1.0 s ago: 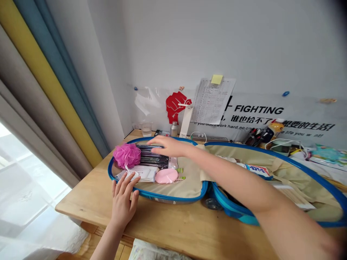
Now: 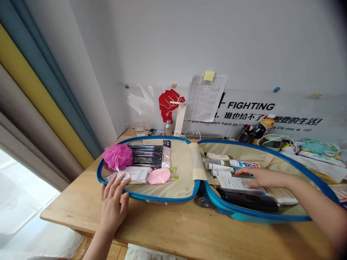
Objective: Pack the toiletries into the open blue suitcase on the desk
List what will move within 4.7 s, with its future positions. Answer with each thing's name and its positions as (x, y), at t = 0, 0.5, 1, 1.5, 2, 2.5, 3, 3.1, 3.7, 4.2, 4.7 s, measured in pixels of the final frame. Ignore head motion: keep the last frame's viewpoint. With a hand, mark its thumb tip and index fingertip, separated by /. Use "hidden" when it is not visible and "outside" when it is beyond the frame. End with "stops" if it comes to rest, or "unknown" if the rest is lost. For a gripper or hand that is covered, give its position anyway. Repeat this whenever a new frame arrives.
small white tube: (221, 168) (220, 167) (221, 161) (152, 159) (141, 162) stops
flat beige bottle: (217, 157) (217, 157) (217, 157) (217, 157) (217, 157) (217, 157) (217, 157) (217, 157) (215, 156) (218, 152) (163, 146)
right hand: (247, 183)/(235, 176) (234, 170)/(227, 168) (229, 158)/(228, 160) (160, 155)/(158, 155) (143, 160)/(146, 158) (147, 161)/(147, 157) (210, 142)/(207, 143) (222, 150)/(218, 150) (224, 161)/(216, 155) (225, 154)/(222, 150) (171, 151)/(171, 145)

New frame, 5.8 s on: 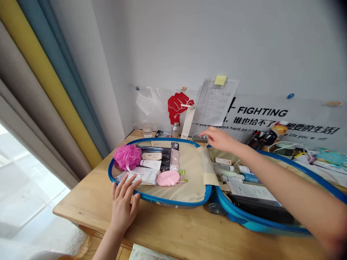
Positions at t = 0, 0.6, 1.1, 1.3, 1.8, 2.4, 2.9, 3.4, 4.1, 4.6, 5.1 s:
slim clear vial with white cap: (223, 167) (222, 161) (198, 146) (162, 150) (150, 148) stops
small white bottle: (231, 180) (231, 180) (231, 180) (231, 180) (231, 180) (231, 180) (228, 178) (189, 156) (142, 168) stops
right hand: (210, 139)/(199, 137) (226, 170)/(223, 167) (201, 150)/(197, 146) (165, 150)/(164, 146) (150, 151)/(151, 147) (204, 147)/(200, 148) (234, 181)/(229, 178) (194, 160)/(190, 156) (141, 171)/(145, 165) (182, 149)/(176, 147) (237, 161)/(238, 161)

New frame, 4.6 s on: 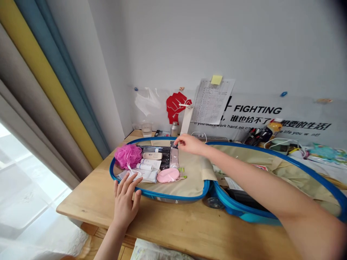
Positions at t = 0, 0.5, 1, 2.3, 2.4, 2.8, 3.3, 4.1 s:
toothpaste tube: (250, 166) (250, 166) (250, 166) (202, 147) (182, 151) (148, 158) (149, 160) (158, 145)
right hand: (181, 147)/(175, 146) (235, 158)/(235, 158) (243, 162)/(244, 159) (209, 149)/(205, 143) (190, 153)/(186, 148) (155, 162)/(153, 155) (156, 167)/(153, 155) (156, 139)/(157, 138)

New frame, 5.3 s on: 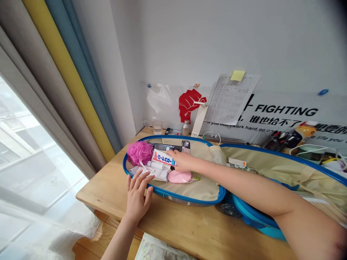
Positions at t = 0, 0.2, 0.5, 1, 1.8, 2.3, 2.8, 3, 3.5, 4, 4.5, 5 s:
white rectangular box: (270, 196) (270, 196) (270, 196) (270, 196) (270, 196) (267, 196) (275, 179) (239, 143) (161, 138) (157, 141) (158, 141) (162, 141)
right hand: (176, 168)/(166, 153) (174, 167)/(165, 154) (172, 165)/(164, 154) (237, 143)/(228, 142) (253, 178)/(250, 176) (285, 204)/(264, 193) (295, 183)/(276, 171) (253, 150)/(246, 139) (168, 144)/(167, 135) (164, 145)/(162, 138) (165, 144)/(163, 132) (260, 192)/(249, 187)

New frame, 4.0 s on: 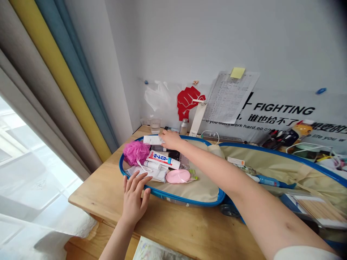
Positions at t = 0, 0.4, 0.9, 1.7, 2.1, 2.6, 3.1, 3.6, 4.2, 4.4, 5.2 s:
black cylindrical bottle: (305, 224) (305, 224) (305, 224) (295, 187) (166, 178) (155, 178) (159, 181) stops
pale green and white bottle: (245, 177) (245, 177) (245, 177) (245, 177) (245, 177) (245, 177) (245, 177) (240, 176) (241, 175) (253, 169) (157, 168)
left hand: (146, 186)/(151, 178) (146, 186)/(151, 178) (146, 187)/(151, 178) (146, 186)/(150, 175) (147, 188)/(139, 169) (157, 184)/(158, 167) (155, 183)/(158, 171) stops
right hand: (162, 145)/(160, 137) (163, 143)/(161, 131) (260, 192)/(248, 188) (297, 193)/(278, 173) (178, 185)/(171, 167) (160, 190)/(156, 173) unknown

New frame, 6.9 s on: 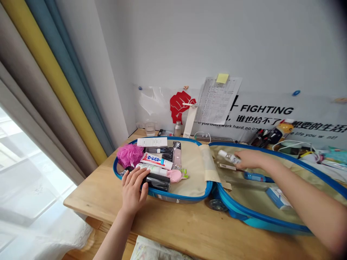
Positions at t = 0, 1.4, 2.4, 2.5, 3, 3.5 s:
clear labeled bottle with white cap: (230, 157) (151, 151) (155, 153) stops
small white and orange box: (228, 167) (228, 167) (228, 167) (228, 167) (230, 171) (233, 148)
right hand: (236, 165)/(235, 162) (158, 154)/(155, 148) (171, 137)/(164, 134) (187, 131)/(180, 129) (237, 172)/(233, 170) (234, 150)/(235, 149)

